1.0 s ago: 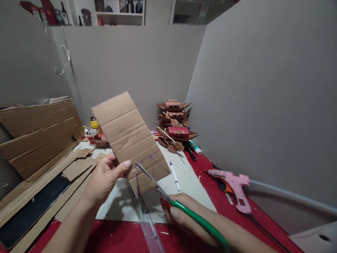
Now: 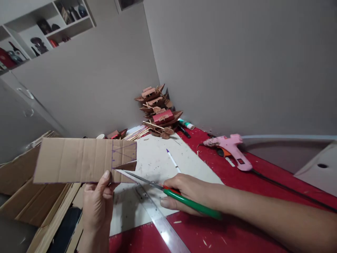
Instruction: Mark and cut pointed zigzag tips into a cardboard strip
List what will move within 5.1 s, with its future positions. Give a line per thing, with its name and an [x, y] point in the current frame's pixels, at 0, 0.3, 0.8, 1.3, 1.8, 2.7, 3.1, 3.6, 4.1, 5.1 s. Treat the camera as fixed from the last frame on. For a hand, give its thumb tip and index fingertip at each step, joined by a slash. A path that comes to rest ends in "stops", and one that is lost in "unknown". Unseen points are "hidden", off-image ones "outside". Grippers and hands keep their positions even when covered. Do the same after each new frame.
cardboard strip with purple markings: [87, 161] [99, 161] [106, 163] [104, 162] [97, 162] [106, 161] [95, 159] [77, 162] [85, 158] [101, 146]
scissors with green and red handles: [163, 189] [163, 188] [164, 187] [165, 188] [164, 189] [164, 184] [164, 180] [171, 178] [165, 187] [165, 192]
left hand: [111, 171]/[106, 174] [118, 171]/[111, 165] [124, 174]/[116, 170] [122, 176]/[115, 170] [119, 176]/[112, 173] [120, 176]/[111, 171] [107, 177]/[102, 173] [96, 176]/[93, 173] [104, 178]/[97, 190] [113, 174]/[113, 173]
right hand: [161, 205]/[176, 204] [162, 206]/[178, 204] [162, 205]/[176, 203] [165, 209]/[176, 199] [162, 206]/[172, 198] [162, 202]/[170, 189] [163, 195]/[171, 185] [168, 196]/[179, 186] [167, 209]/[182, 196] [165, 213]/[183, 205]

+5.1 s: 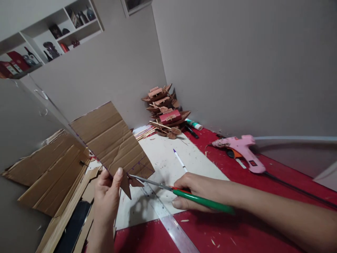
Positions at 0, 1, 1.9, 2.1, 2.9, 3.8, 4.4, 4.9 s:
cardboard strip with purple markings: [112, 143] [121, 152] [110, 151] [102, 153] [132, 167] [130, 169] [137, 169] [114, 165]
scissors with green and red handles: [173, 190] [172, 193] [172, 195] [173, 189] [194, 174] [205, 170] [196, 170] [185, 165]
left hand: [123, 170]/[122, 169] [125, 170]/[123, 162] [116, 169]/[114, 164] [112, 167]/[108, 165] [149, 173]/[147, 172] [143, 173]/[141, 175] [150, 179]/[146, 171] [128, 173]/[128, 167]
right hand: [173, 210]/[191, 203] [170, 197]/[197, 220] [173, 207]/[193, 212] [171, 205]/[187, 201] [175, 181]/[181, 179] [179, 182]/[183, 178] [173, 186]/[167, 170] [174, 173]/[176, 181]

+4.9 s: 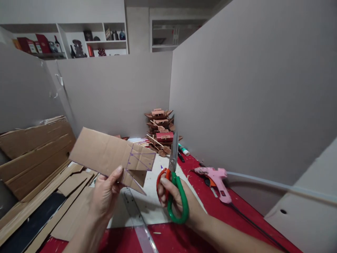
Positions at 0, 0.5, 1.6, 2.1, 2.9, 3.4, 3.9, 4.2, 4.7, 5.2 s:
cardboard strip with purple markings: [112, 157] [100, 151] [112, 156] [112, 156] [113, 158] [113, 157] [90, 149] [99, 151] [102, 149] [107, 155]
scissors with green and red handles: [172, 175] [154, 204] [154, 200] [154, 201] [153, 203] [153, 203] [154, 199] [152, 199] [155, 198] [152, 196]
left hand: [123, 166]/[123, 163] [109, 162]/[109, 162] [116, 165]/[114, 168] [116, 165]/[117, 162] [116, 165]/[116, 159] [115, 166]/[117, 162] [102, 158]/[102, 157] [110, 161]/[106, 161] [112, 161]/[105, 166] [113, 165]/[111, 154]
right hand: [161, 179]/[160, 188] [149, 222]/[162, 216] [149, 212]/[162, 214] [149, 213]/[163, 218] [148, 215]/[164, 220] [148, 216]/[163, 222] [149, 214]/[162, 214] [150, 212]/[164, 217] [154, 206]/[168, 221] [150, 209]/[158, 215]

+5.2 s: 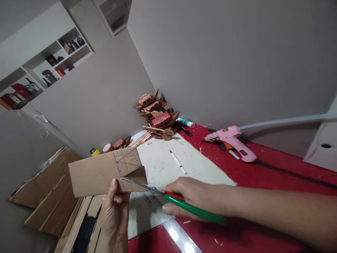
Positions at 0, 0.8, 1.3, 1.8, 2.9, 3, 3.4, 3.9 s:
cardboard strip with purple markings: [106, 174] [109, 174] [114, 176] [112, 179] [112, 179] [112, 179] [108, 181] [107, 174]
scissors with green and red handles: [164, 195] [166, 195] [166, 196] [165, 196] [164, 195] [164, 196] [166, 202] [165, 200]
left hand: [116, 180]/[110, 170] [117, 185]/[112, 174] [117, 190]/[109, 183] [114, 191]/[107, 180] [115, 191]/[107, 180] [115, 192]/[107, 184] [112, 196]/[105, 188] [111, 191]/[105, 187]
right hand: [164, 212]/[178, 211] [166, 211]/[175, 203] [164, 213]/[173, 202] [167, 208]/[171, 198] [165, 211]/[168, 198] [166, 212]/[171, 200] [169, 227]/[179, 211] [167, 222]/[181, 211]

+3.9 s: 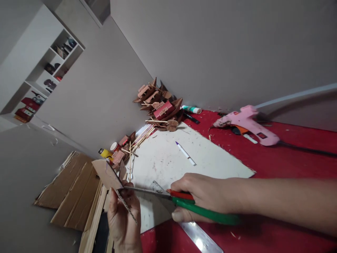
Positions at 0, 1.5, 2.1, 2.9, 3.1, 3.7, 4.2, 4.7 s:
cardboard strip with purple markings: [110, 177] [106, 174] [106, 172] [136, 164] [137, 164] [95, 180] [91, 185] [98, 182]
scissors with green and red handles: [172, 198] [173, 190] [168, 164] [177, 155] [178, 158] [171, 181] [175, 199] [174, 200]
left hand: [116, 193]/[110, 190] [115, 181]/[109, 174] [110, 181]/[108, 175] [142, 183]/[146, 180] [156, 185]/[154, 181] [124, 185]/[123, 187] [124, 189]/[124, 186] [130, 187]/[130, 182]
right hand: [174, 221]/[189, 207] [170, 199]/[206, 210] [161, 175]/[184, 180] [172, 175]/[180, 176] [172, 176]/[179, 175] [169, 198]/[177, 194] [178, 225]/[181, 209] [174, 227]/[181, 210]

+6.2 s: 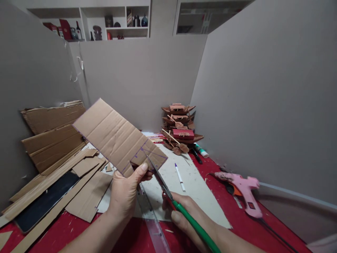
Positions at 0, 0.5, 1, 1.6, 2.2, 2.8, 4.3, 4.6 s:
cardboard strip with purple markings: [120, 139] [118, 138] [116, 138] [121, 141] [125, 145] [126, 144] [124, 136] [155, 158]
scissors with green and red handles: [172, 200] [173, 201] [172, 201] [174, 202] [172, 198] [171, 197] [191, 179] [197, 175]
left hand: [147, 163]/[144, 161] [147, 163]/[144, 162] [139, 157]/[131, 149] [142, 159]/[136, 155] [145, 162]/[139, 157] [145, 162]/[138, 155] [135, 156]/[129, 149] [162, 184]/[158, 174]
right hand: [170, 213]/[169, 217] [169, 210]/[174, 220] [168, 209]/[171, 220] [169, 208]/[176, 219] [170, 205]/[177, 218] [169, 205]/[176, 218] [184, 183]/[178, 191] [185, 180]/[183, 191]

